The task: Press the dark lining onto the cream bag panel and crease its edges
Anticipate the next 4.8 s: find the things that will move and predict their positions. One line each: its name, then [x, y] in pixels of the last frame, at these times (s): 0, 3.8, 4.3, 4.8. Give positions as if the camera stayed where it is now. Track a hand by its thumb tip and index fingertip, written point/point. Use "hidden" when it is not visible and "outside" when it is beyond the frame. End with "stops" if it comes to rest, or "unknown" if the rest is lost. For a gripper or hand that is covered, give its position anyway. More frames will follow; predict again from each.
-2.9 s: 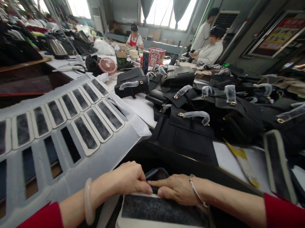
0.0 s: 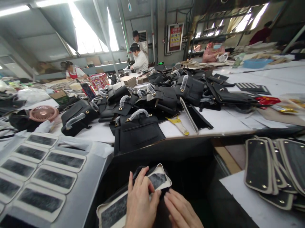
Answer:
black bag with cream, dark-lined panel: [131, 201] [141, 190] [148, 186] [149, 186]
left hand: [153, 190]/[153, 194] [140, 161]/[147, 155] [180, 160]/[172, 186] [182, 166]/[172, 183]

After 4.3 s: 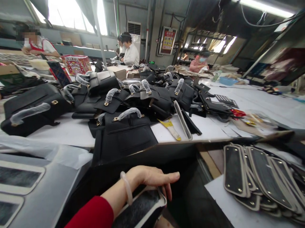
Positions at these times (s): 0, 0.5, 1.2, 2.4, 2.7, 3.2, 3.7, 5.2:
black bag with cream, dark-lined panel: [141, 209] [141, 208] [140, 206] [144, 204] [144, 202] [145, 201] [144, 200] [140, 207]
yellow forked creasing tool: [170, 129] [170, 129] [177, 143] [171, 206] [169, 207] [169, 207] [167, 203] hidden
left hand: [180, 174]/[168, 204] [179, 179]/[166, 198] [165, 198]/[168, 196] [161, 194]/[172, 184] [161, 193]/[172, 183] [161, 192]/[172, 183] [160, 191]/[171, 182] [155, 178]/[156, 177]

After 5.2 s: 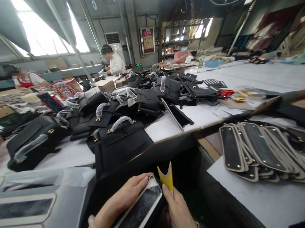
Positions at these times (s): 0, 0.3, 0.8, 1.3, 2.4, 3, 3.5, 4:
black bag with cream, dark-lined panel: [142, 206] [142, 206] [148, 205] [149, 207] [149, 199] [149, 200] [149, 203] [146, 211]
yellow forked creasing tool: hidden [165, 181] [153, 172] [152, 173] [157, 169] [158, 172] [160, 175] [163, 186]
left hand: [151, 177]/[155, 176] [149, 177]/[156, 177] [150, 177]/[157, 179] [150, 178]/[156, 186] [148, 179]/[148, 169] [149, 179]/[151, 184] [149, 180]/[151, 186] [149, 183]/[152, 191]

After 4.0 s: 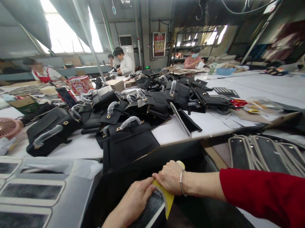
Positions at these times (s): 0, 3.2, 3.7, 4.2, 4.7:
black bag with cream, dark-lined panel: [152, 211] hidden hidden outside outside
yellow forked creasing tool: [168, 189] outside outside outside outside
right hand: [153, 175]/[163, 182] outside outside outside outside

